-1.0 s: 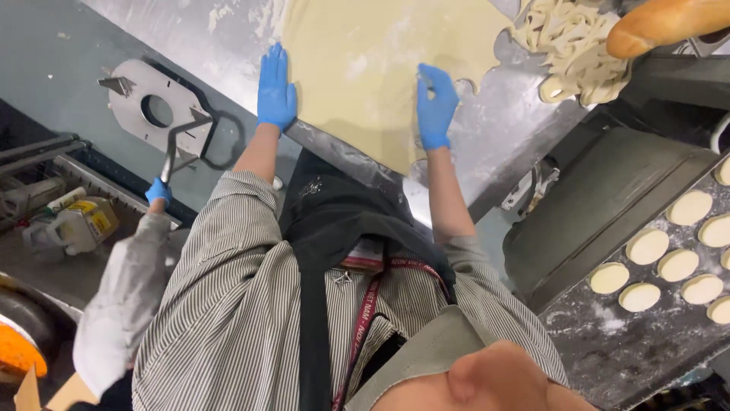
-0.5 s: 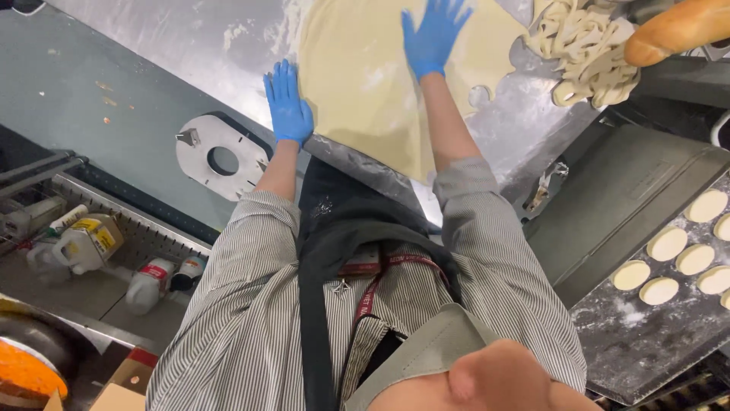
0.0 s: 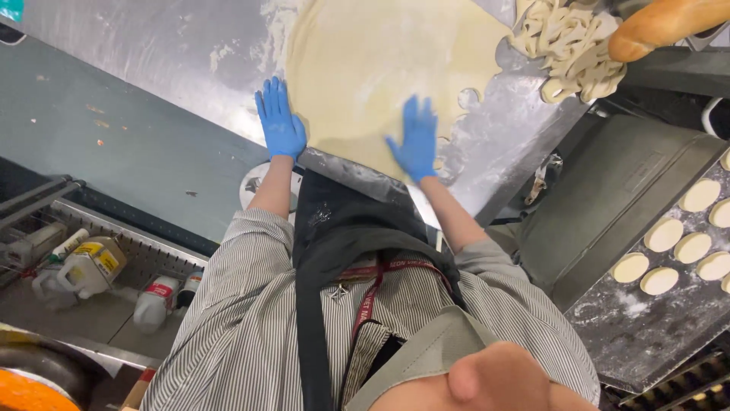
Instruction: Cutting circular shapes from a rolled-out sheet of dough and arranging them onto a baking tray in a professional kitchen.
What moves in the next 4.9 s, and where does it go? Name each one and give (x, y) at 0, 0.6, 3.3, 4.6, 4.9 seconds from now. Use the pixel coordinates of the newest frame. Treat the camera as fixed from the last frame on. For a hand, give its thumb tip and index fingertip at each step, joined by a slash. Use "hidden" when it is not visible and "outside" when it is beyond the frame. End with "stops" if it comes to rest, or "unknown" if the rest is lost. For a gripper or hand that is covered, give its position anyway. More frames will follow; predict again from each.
right hand: (384, 135)/(407, 97) (340, 145)/(342, 104) (476, 81)/(511, 55) (479, 79)/(513, 56) (502, 65)/(534, 46)

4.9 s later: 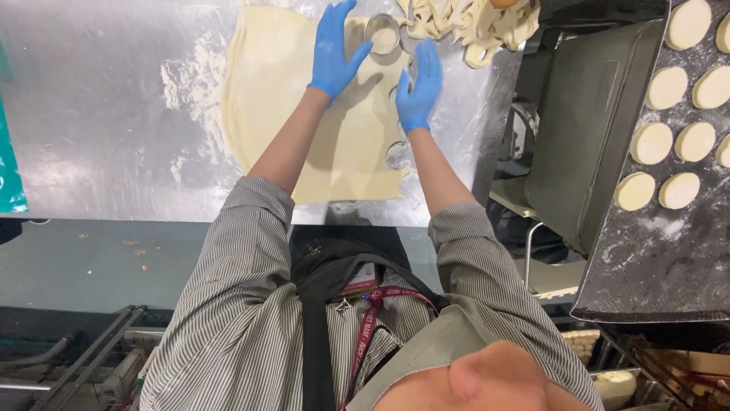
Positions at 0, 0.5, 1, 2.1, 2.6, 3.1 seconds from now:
round metal dough cutter: (383, 35) hidden hidden hidden hidden (454, 35)
left hand: (378, 45)/(357, 0) (437, 42)/(421, 31) (432, 12)/(423, 5) (436, 47)/(423, 0) (426, 66)/(409, 37) (397, 48)/(376, 6)
right hand: (396, 67)/(414, 38) (360, 26)/outside (367, 10)/outside (360, 30)/outside (359, 50)/outside (439, 21)/(475, 8)

